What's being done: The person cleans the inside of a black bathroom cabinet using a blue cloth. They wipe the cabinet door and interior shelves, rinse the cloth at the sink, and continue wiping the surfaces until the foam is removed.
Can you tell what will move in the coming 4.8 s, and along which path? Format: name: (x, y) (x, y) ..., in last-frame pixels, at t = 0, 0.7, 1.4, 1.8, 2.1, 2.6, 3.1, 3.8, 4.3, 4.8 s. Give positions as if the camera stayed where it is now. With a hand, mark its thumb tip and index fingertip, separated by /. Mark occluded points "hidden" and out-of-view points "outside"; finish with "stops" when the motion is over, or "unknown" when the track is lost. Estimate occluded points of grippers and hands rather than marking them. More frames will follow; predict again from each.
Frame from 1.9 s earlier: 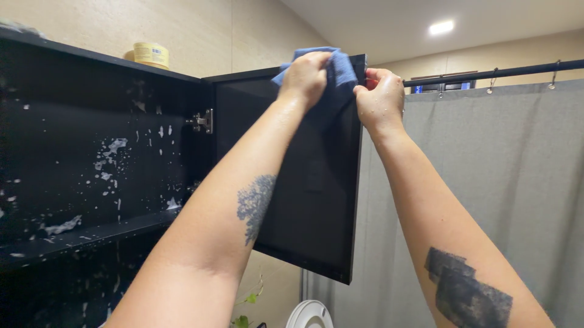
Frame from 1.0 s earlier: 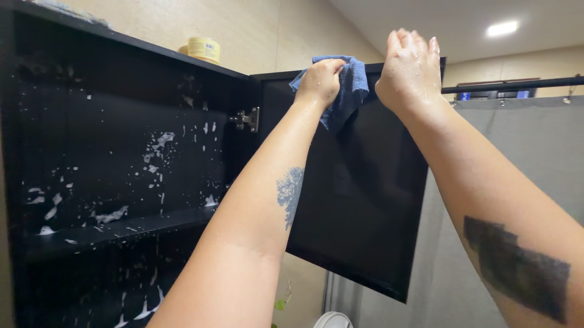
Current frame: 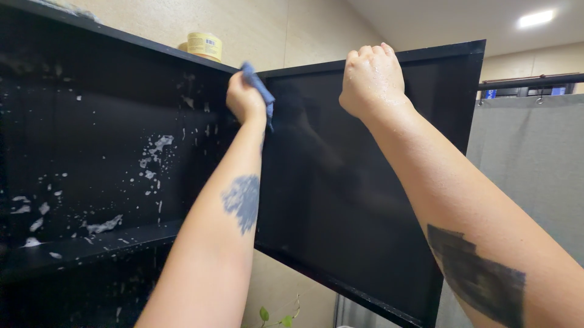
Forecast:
blue cloth: (260, 91) (263, 91) (264, 76) (266, 84) (280, 110) (286, 91) (370, 89) (455, 99) (468, 146) (433, 288)
black cabinet door: (360, 182) (365, 180) (364, 173) (370, 176) (370, 172) (360, 178) (351, 177) (345, 171) (345, 174) (345, 177)
left hand: (243, 79)/(246, 74) (262, 85)/(254, 78) (265, 70)/(259, 67) (265, 78)/(264, 73) (275, 111)/(274, 97) (283, 87)/(279, 85) (363, 89)/(364, 79) (441, 83)/(450, 60) (456, 119)/(463, 112) (421, 245)/(421, 240)
right hand: (358, 86)/(359, 74) (354, 84)/(357, 69) (348, 77)/(353, 68) (350, 78)/(355, 68) (354, 65)/(370, 61) (426, 8)/(438, 24) (447, 2)/(432, 34) (489, 13)/(487, 23) unknown

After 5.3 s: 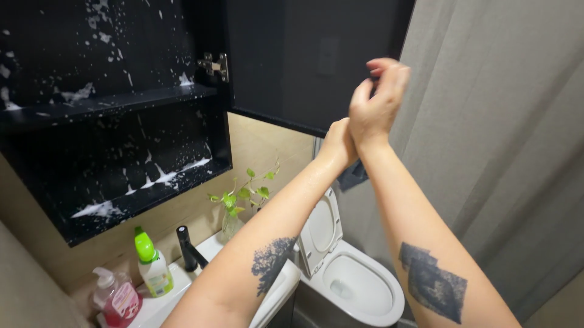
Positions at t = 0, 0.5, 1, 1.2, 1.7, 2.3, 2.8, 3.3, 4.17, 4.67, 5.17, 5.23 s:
blue cloth: (352, 175) (341, 171) (288, 146) (264, 138) (240, 119) (242, 110) (235, 112) (268, 72) outside (387, 8) (360, 79) (358, 38)
black cabinet door: (310, 55) (312, 63) (315, 55) (323, 53) (331, 51) (338, 59) (337, 43) (337, 15) (320, 23) stops
left hand: (369, 133)/(364, 131) (344, 139)/(347, 138) (287, 125)/(291, 125) (265, 117)/(267, 117) (237, 118)/(238, 113) (235, 109)/(236, 104) (226, 100)/(229, 93) (247, 68)/(256, 66) outside (384, 22)/(382, 25) (355, 95)/(361, 95) (356, 56)/(363, 55)
right hand: (371, 84)/(374, 69) (354, 110)/(349, 109) (312, 109)/(310, 107) (291, 108)/(289, 106) (271, 103)/(270, 101) (271, 98)/(268, 93) (272, 101)/(270, 95) (279, 72)/(284, 68) outside outside unknown

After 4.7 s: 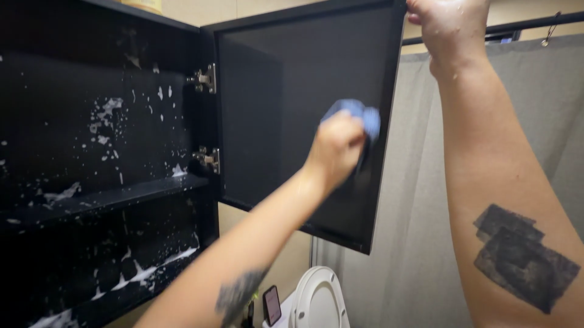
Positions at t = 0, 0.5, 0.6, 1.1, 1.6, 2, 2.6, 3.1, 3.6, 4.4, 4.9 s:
blue cloth: (360, 123) (342, 183) (336, 146) (301, 40) (219, 59) (293, 98) (272, 136) (233, 180) (307, 223) (215, 201) (279, 231)
black cabinet door: (301, 123) (303, 125) (303, 125) (310, 132) (306, 130) (309, 135) (302, 127) (300, 133) (298, 136) (311, 137) (305, 145)
left hand: (359, 134)/(356, 137) (339, 199)/(345, 200) (335, 162)/(342, 162) (303, 53)/(312, 34) (219, 58)/(223, 49) (294, 115)/(301, 103) (274, 150)/(279, 142) (237, 183)/(235, 177) (311, 237)/(314, 233) (225, 212)/(232, 205) (281, 241)/(284, 235)

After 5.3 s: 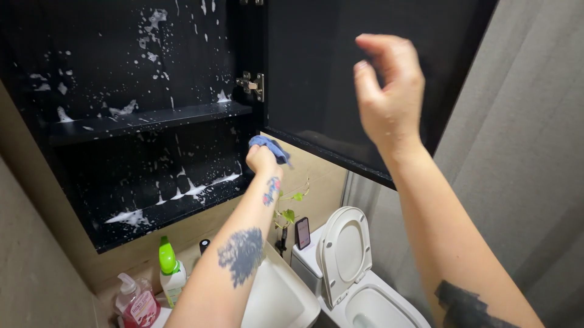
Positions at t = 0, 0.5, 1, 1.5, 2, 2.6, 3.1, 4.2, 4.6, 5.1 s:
blue cloth: (271, 149) (268, 140) (267, 142) (308, 157) (344, 171) (405, 196) (406, 201) (300, 242) (251, 288) (229, 318)
black cabinet door: (360, 73) (359, 83) (360, 88) (362, 93) (355, 94) (344, 87) (358, 82) (273, 146) stops
black faucet handle: (204, 245) (204, 245) (204, 245) (204, 245) (204, 245) (204, 245) (204, 245) (204, 245) (204, 245) (217, 235)
left hand: (266, 144)/(269, 140) (257, 137)/(263, 136) (258, 139)/(264, 138) (293, 148)/(296, 146) (334, 163)/(335, 158) (387, 185)/(387, 178) (392, 190)/(390, 182) (274, 210)/(294, 215) (228, 279)/(232, 285) (215, 299)/(221, 306)
right hand: (363, 61)/(365, 39) (399, 55)/(402, 27) (398, 70)/(399, 42) (369, 118)/(365, 105) (415, 128)/(411, 113) (465, 133)/(459, 116) (447, 158)/(459, 137) (324, 205)/(315, 204) (254, 263)/(254, 263) (210, 240)/(227, 234)

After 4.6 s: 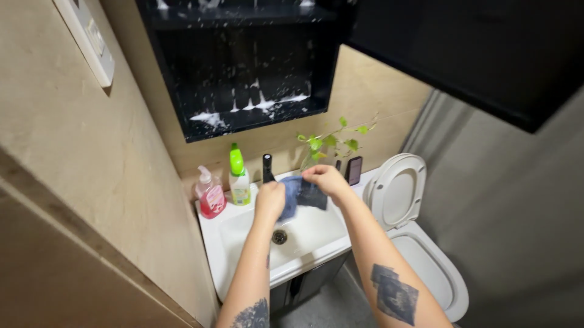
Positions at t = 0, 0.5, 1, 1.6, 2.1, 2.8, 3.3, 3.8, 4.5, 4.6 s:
blue cloth: (299, 195) (273, 217) (271, 218) (279, 220) (273, 218) (273, 228) (279, 218) (275, 225) (278, 225) (279, 219)
black faucet handle: (267, 161) (273, 148) (256, 157) (260, 160) stops
left hand: (281, 183)/(283, 189) (264, 200)/(268, 207) (261, 203)/(264, 202) (275, 207)/(274, 206) (260, 207)/(263, 207) (266, 209)/(271, 213) (276, 204)/(276, 207) (268, 209)/(273, 213) (273, 209)/(274, 210) (278, 203)/(277, 206)
right hand: (305, 175)/(305, 176) (265, 150)/(280, 149) (251, 163)/(255, 157) (263, 166)/(265, 156) (272, 207)/(269, 208) (271, 201)/(269, 209) (279, 208)/(275, 216) (272, 204)/(270, 213) (273, 178)/(273, 174) (264, 170)/(264, 161)

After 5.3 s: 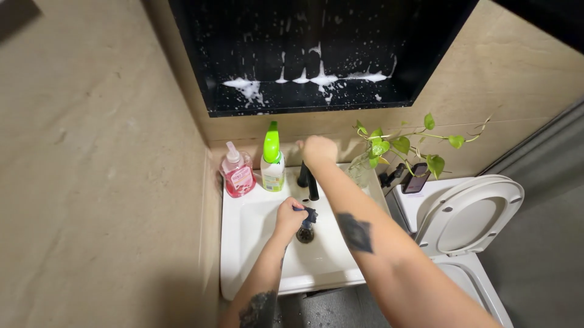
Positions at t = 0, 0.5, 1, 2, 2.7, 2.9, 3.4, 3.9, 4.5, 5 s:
blue cloth: (308, 217) (332, 209) (346, 208) hidden (338, 186) (329, 182) (362, 196) (340, 178) (369, 105) (337, 91)
left hand: (305, 213)/(301, 208) (330, 214)/(330, 208) (345, 212)/(343, 206) (343, 129)/(333, 133) (328, 162)/(324, 161) (322, 149)/(318, 148) (342, 161)/(333, 149) (320, 156)/(318, 150) (344, 82)/(339, 69) (282, 97)/(284, 93)
right hand: (306, 145)/(311, 146) (341, 198)/(326, 195) (342, 192)/(336, 183) (336, 133)/(327, 150) (346, 171)/(337, 172) (349, 167)/(341, 167) (367, 141)/(355, 153) (367, 180)/(359, 173) (401, 95)/(408, 86) (326, 107)/(330, 94)

